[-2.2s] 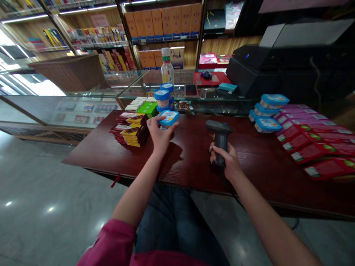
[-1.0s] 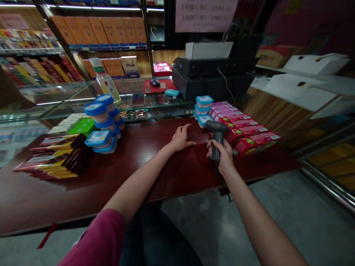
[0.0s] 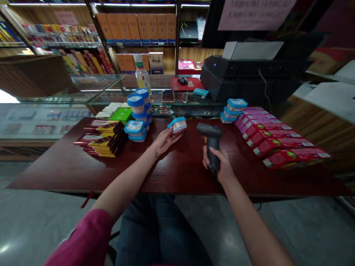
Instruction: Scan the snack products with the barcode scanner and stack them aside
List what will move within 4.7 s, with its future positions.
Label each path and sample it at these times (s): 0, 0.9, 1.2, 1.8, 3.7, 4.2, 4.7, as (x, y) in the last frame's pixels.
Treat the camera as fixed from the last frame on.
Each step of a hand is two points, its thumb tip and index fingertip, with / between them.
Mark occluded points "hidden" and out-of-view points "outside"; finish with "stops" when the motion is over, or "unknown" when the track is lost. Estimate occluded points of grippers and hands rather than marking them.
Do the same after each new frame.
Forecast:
black barcode scanner: (212, 140) (196, 139) (195, 139) (197, 140) hidden (232, 133) (196, 136)
blue-lidded snack tub: (177, 126) (171, 124) (173, 124) (160, 120) (132, 120) stops
blue-lidded snack tub: (237, 105) (237, 105) (237, 105) (237, 105) (226, 102) (170, 125) (170, 123)
left hand: (174, 126)/(178, 127) (166, 120)/(174, 123) (166, 121)/(176, 122) (167, 128)/(158, 119) (227, 106)/(223, 100) (168, 124)/(170, 122) (163, 120)/(170, 121)
right hand: (211, 148)/(210, 147) (192, 149)/(193, 148) (190, 149)/(191, 145) (191, 147)/(193, 148) unknown

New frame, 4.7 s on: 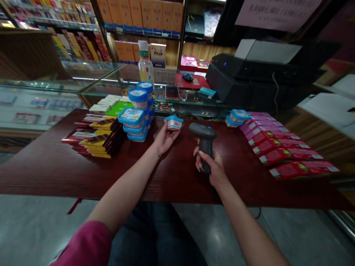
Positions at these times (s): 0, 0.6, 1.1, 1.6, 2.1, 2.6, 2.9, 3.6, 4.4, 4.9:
black barcode scanner: (205, 141) (204, 142) (208, 144) (209, 144) (207, 146) (230, 142) (259, 139) (258, 137) (214, 142) (212, 144)
blue-lidded snack tub: (174, 123) (174, 124) (127, 99) (120, 111) (133, 147) (130, 147) stops
blue-lidded snack tub: (240, 115) (240, 115) (240, 115) (240, 115) (240, 115) (240, 115) (240, 115) (240, 114) (178, 123) (178, 130)
left hand: (166, 120)/(174, 121) (168, 121)/(174, 120) (137, 110)/(118, 100) (132, 122)/(111, 117) (142, 154)/(128, 149) (166, 163)/(163, 146) (211, 145)/(215, 132) (235, 121)/(230, 109) (173, 124)/(181, 123) (181, 127)/(181, 125)
right hand: (198, 152)/(199, 149) (198, 153)/(199, 151) (200, 153)/(202, 151) (201, 152)/(203, 150) (199, 154)/(203, 151) (221, 150)/(223, 146) (244, 149)/(248, 139) (245, 145)/(247, 137) (210, 156)/(207, 150) (207, 158)/(204, 153)

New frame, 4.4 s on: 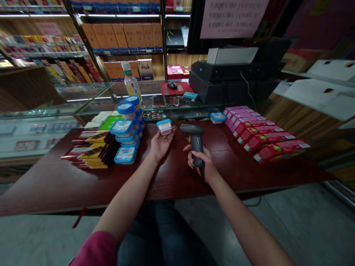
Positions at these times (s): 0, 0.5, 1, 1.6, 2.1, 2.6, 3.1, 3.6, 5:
black barcode scanner: (195, 138) (194, 140) (190, 143) (191, 142) (178, 151) (171, 154) (173, 154) (209, 139) (229, 135)
blue-lidded snack tub: (165, 127) (165, 133) (167, 129) (170, 131) (127, 147) (126, 148) (128, 148) (121, 148) (121, 148)
blue-lidded snack tub: (218, 117) (218, 117) (218, 117) (218, 117) (218, 117) (218, 117) (218, 117) (218, 117) (184, 126)
left hand: (161, 129)/(168, 127) (168, 130)/(168, 128) (162, 129)/(169, 128) (169, 128)/(169, 128) (140, 152)/(120, 152) (134, 153)/(117, 150) (130, 157)/(116, 148) (149, 160)/(137, 144) (179, 129)/(180, 127)
right hand: (193, 151)/(190, 147) (191, 153)/(189, 149) (187, 157)/(187, 151) (188, 155)/(188, 149) (176, 166)/(177, 160) (169, 169)/(170, 163) (170, 168)/(171, 161) (206, 149)/(206, 145) (224, 145)/(222, 141)

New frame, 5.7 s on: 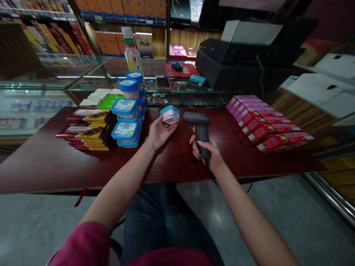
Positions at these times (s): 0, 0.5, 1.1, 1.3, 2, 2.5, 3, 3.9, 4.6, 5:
black barcode scanner: (200, 128) (199, 128) (204, 127) (200, 130) (201, 129) (293, 144) outside (202, 117) stops
blue-lidded snack tub: (170, 115) (169, 116) (144, 118) (119, 119) (119, 123) stops
red snack box: (285, 141) (285, 141) (285, 141) (285, 141) (285, 141) (285, 141) (285, 146) (175, 109) (171, 105) (168, 104)
left hand: (163, 115)/(170, 113) (163, 113)/(172, 113) (152, 130)/(135, 118) (133, 127)/(113, 119) (147, 138)/(124, 120) (244, 143)/(255, 123) (271, 151)/(282, 142) (163, 116)/(168, 106) (160, 112)/(163, 101) (167, 112)/(174, 100)
right hand: (198, 142)/(195, 139) (196, 143)/(193, 137) (198, 141)/(200, 136) (195, 142)/(197, 136) (196, 140)/(198, 134) (273, 150)/(275, 143) (332, 173)/(328, 168) (199, 131)/(201, 124) (201, 129)/(203, 126) (200, 128)/(202, 125)

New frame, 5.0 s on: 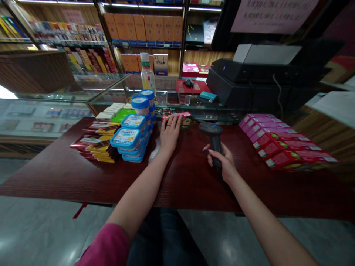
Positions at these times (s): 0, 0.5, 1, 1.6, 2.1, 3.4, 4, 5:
black barcode scanner: (214, 137) (213, 136) (247, 143) outside (349, 182) (211, 139) (212, 137) outside
red snack box: (177, 120) (171, 117) (170, 112) stops
red snack box: (300, 160) (300, 160) (300, 160) (307, 161) (252, 153) (176, 122) (170, 120) (169, 117)
left hand: (175, 128)/(182, 116) (167, 120)/(173, 112) (186, 130)/(190, 115) (294, 167)/(309, 155) (235, 155)/(247, 150) (165, 129)/(170, 118) (170, 133)/(175, 117) (286, 156)/(295, 146)
right hand: (208, 149)/(211, 146) (208, 148)/(210, 146) (238, 155)/(242, 152) (322, 189)/(338, 194) (310, 177)/(333, 180) (204, 151)/(209, 149) (205, 149)/(209, 148) (337, 182)/(341, 183)

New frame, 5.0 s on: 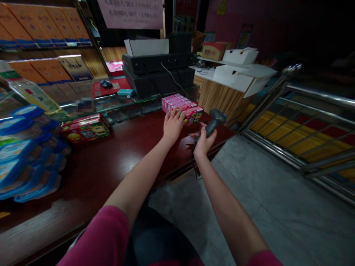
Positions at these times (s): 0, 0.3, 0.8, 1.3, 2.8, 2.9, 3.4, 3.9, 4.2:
black barcode scanner: (214, 123) (212, 123) (146, 132) (146, 132) (173, 118) (191, 115) (211, 119) (206, 120) (153, 130)
red snack box: (190, 115) (178, 124) (130, 126) (129, 125) (84, 136) stops
red snack box: (185, 108) (185, 108) (185, 108) (185, 108) (185, 108) (185, 108) (185, 112) (146, 128) (128, 125)
left hand: (185, 121)/(187, 113) (163, 133)/(170, 125) (115, 136)/(120, 126) (115, 136)/(119, 126) (100, 144)/(98, 127) (117, 141)/(119, 126) (178, 118)/(177, 107) (133, 136)/(135, 125) (118, 134)/(119, 123)
right hand: (203, 126)/(208, 125) (200, 129)/(208, 127) (142, 144)/(148, 139) (143, 145)/(149, 140) (163, 126)/(172, 122) (181, 122)/(189, 119) (203, 122)/(207, 123) (193, 126)/(201, 124) (150, 143)/(155, 137)

